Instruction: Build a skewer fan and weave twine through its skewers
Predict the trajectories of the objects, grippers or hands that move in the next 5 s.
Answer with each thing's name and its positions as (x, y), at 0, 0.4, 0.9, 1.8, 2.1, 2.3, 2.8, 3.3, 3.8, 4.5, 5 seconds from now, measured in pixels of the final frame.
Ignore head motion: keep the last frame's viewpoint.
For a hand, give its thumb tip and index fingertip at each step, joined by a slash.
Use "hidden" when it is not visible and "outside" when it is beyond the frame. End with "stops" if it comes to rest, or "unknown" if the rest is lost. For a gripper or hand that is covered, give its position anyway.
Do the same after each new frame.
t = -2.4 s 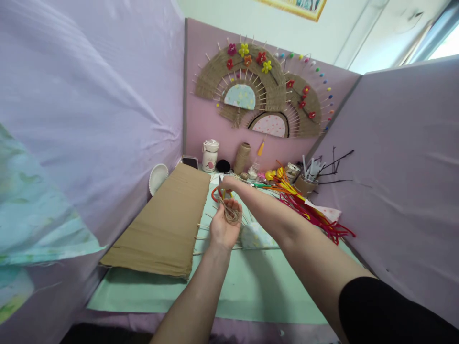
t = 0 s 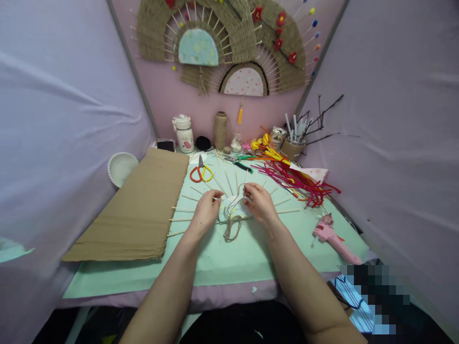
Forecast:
bundle of jute twine strands: (233, 220) (232, 218) (233, 199) (234, 208) (227, 200) (229, 200) (235, 199) (237, 204) (237, 205) (220, 199) (214, 198)
left hand: (221, 200)/(224, 197) (229, 204)/(226, 214) (239, 211)/(240, 208) (220, 190)/(223, 193) (210, 183)/(212, 186) (217, 184)/(218, 188) (236, 199)/(236, 203) (233, 207)/(236, 214) (237, 201)/(237, 205) (212, 182)/(211, 183) (202, 179)/(199, 182)
right hand: (245, 185)/(246, 187) (248, 182)/(248, 185) (257, 178)/(258, 180) (270, 174)/(272, 178) (261, 176)/(258, 182) (246, 182)/(240, 185) (239, 188)/(235, 190) (235, 192)/(233, 197) (234, 192)/(233, 198) (230, 196)/(226, 195) (219, 206)/(220, 213)

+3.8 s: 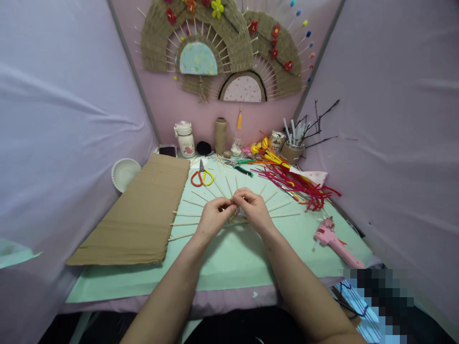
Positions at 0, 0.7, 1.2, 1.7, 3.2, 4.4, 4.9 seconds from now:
bundle of jute twine strands: (237, 209) (220, 203) (214, 202) (226, 207) (237, 215) stops
left hand: (237, 205)/(237, 209) (212, 186)/(211, 187) (202, 183)/(200, 186) (212, 187)/(208, 191) (236, 207)/(231, 213) (237, 207)/(234, 210) (237, 206)/(237, 214)
right hand: (234, 196)/(232, 202) (229, 200)/(226, 199) (220, 209)/(220, 217) (233, 203)/(235, 212) (233, 204)/(231, 200) (233, 205)/(233, 208) (236, 203)/(236, 207)

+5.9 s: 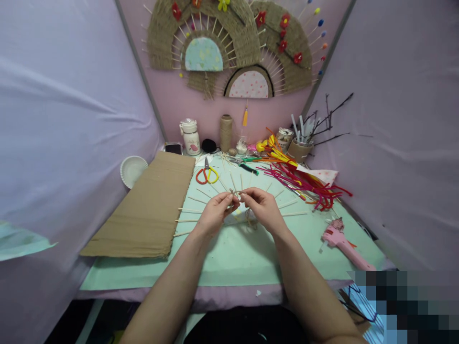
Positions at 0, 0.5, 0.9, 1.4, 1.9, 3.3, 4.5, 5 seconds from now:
bundle of jute twine strands: (237, 201) (232, 204) (230, 207) (231, 214) (235, 206) (239, 198) stops
right hand: (242, 194)/(239, 196) (242, 194)/(241, 200) (240, 198)/(240, 206) (235, 203)/(238, 211) (238, 200)/(239, 207) (244, 194)/(242, 201) (241, 195)/(240, 194) (242, 196)/(242, 199)

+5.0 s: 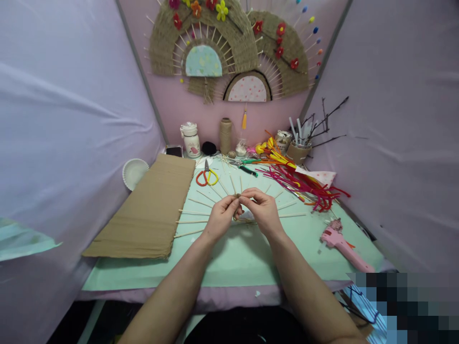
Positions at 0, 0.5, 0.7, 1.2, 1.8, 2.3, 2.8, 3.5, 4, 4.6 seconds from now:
bundle of jute twine strands: (237, 199) (214, 200) (213, 201) (215, 205) (241, 212) (221, 203) (221, 201) (224, 198) (227, 198) (234, 201)
left hand: (242, 199)/(242, 208) (202, 182)/(206, 190) (199, 184)/(201, 189) (217, 186)/(216, 195) (246, 208)/(246, 214) (219, 186)/(220, 191) (219, 187)/(219, 191) (226, 189)/(225, 194) (217, 185)/(215, 191) (237, 202)/(235, 209)
right hand: (240, 198)/(241, 200) (225, 212)/(223, 214) (225, 214)/(224, 221) (230, 208)/(225, 204) (241, 204)/(241, 208) (228, 212)/(224, 197) (226, 207)/(224, 198) (228, 206)/(231, 208) (242, 196)/(241, 200) (237, 198)/(236, 203)

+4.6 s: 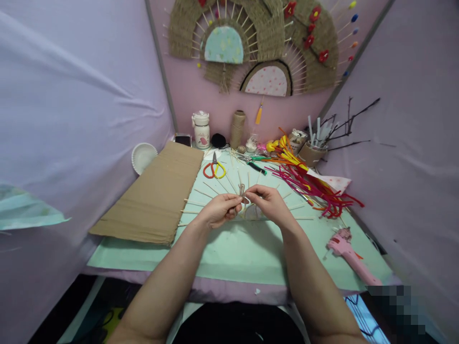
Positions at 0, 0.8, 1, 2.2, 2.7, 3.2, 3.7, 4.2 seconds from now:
bundle of jute twine strands: (242, 196) (229, 191) (231, 192) (234, 194) (245, 194) (252, 206) (247, 197) (250, 197)
left hand: (246, 198)/(242, 204) (230, 180)/(230, 186) (232, 182)/(232, 186) (237, 184)/(239, 187) (249, 198)/(247, 206) (254, 215)/(255, 221) (245, 203)/(247, 210) (257, 200)/(252, 207)
right hand: (246, 194)/(244, 199) (247, 191)/(245, 190) (238, 195)/(237, 198) (238, 198)/(239, 205) (251, 196)/(245, 181) (252, 204)/(256, 214) (252, 192)/(253, 204) (255, 188)/(254, 189)

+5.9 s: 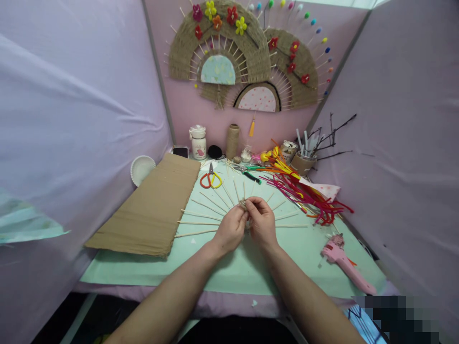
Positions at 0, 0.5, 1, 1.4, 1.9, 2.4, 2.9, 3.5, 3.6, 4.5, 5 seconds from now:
bundle of jute twine strands: (243, 205) (239, 203) (238, 204) (252, 204) (243, 212) (234, 211) (223, 211) (223, 214) (223, 214) (240, 205) (240, 209)
left hand: (248, 211)/(257, 207) (243, 208)/(249, 212) (242, 208)/(246, 216) (252, 214)/(254, 217) (246, 205)/(251, 198) (233, 194)/(239, 197) (209, 192)/(212, 196) (210, 185)/(215, 196) (211, 185)/(215, 196) (244, 205)/(242, 211) (245, 205)/(244, 211)
right hand: (247, 201)/(247, 201) (244, 203)/(239, 198) (242, 205)/(240, 201) (254, 196)/(253, 195) (242, 203)/(249, 204) (235, 207)/(236, 207) (228, 217)/(230, 212) (226, 219)/(226, 221) (227, 217)/(228, 221) (244, 203)/(243, 205) (246, 203)/(243, 205)

